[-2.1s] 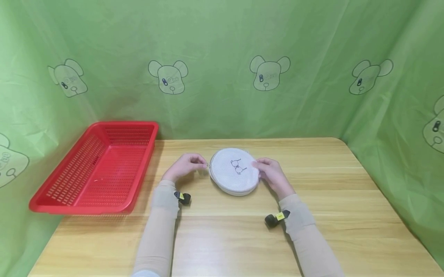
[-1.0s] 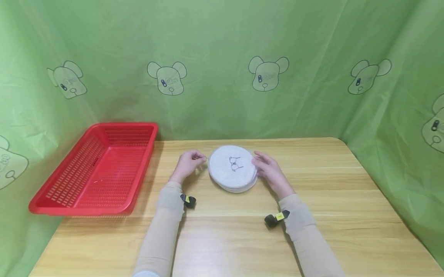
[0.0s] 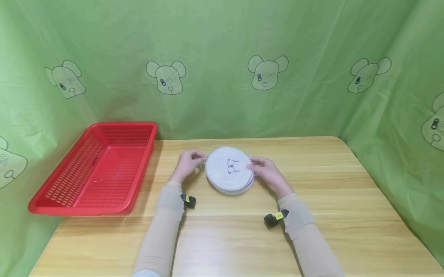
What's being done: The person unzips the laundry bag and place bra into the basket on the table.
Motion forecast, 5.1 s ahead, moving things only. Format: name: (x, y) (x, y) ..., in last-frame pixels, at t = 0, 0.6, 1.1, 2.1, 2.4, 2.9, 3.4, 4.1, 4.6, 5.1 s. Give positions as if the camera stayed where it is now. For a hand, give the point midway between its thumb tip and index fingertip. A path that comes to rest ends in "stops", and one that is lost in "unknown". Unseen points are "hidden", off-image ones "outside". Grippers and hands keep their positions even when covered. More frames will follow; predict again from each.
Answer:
left hand: (217, 158) (216, 158) (216, 158) (218, 161) (217, 162) (217, 163) (217, 165) (216, 168) (216, 171) (216, 171)

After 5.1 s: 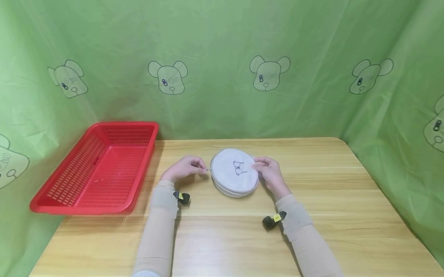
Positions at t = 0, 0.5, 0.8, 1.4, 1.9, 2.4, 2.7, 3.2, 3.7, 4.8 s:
left hand: (217, 171) (217, 169) (216, 166) (216, 162) (216, 159) (216, 158) (216, 159) (217, 159) (217, 161) (217, 165)

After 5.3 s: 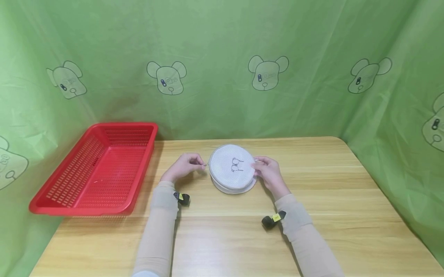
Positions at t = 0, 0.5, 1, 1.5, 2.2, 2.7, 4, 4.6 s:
left hand: (215, 167) (216, 170) (216, 172) (217, 173) (215, 168) (215, 163) (216, 158) (217, 158)

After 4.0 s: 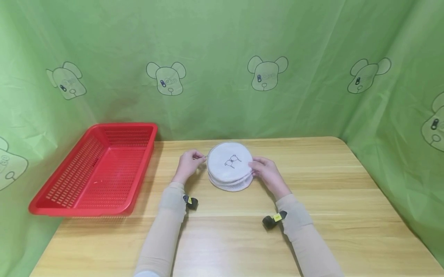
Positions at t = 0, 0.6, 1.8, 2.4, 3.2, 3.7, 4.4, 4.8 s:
left hand: (216, 158) (217, 158) (217, 162) (217, 164) (217, 168) (218, 170) (217, 168) (216, 166)

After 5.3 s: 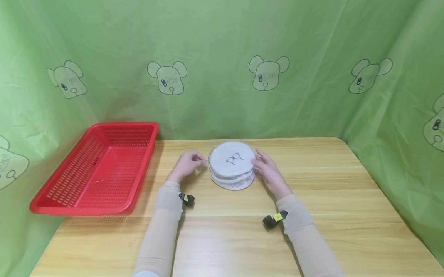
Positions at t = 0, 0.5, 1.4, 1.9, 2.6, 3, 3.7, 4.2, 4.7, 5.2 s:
right hand: (265, 154) (262, 155) (260, 162) (260, 162) (262, 161) stops

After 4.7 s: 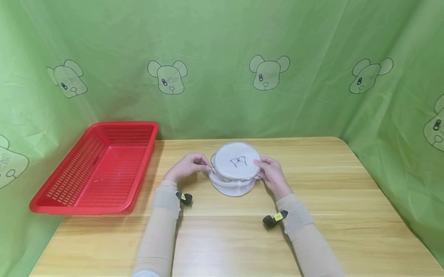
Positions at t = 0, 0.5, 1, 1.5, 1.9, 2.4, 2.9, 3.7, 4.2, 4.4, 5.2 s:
left hand: (221, 168) (220, 166) (218, 165) (216, 161) (217, 158) (217, 158) (216, 157) (216, 157) (216, 159) (217, 159) (218, 162)

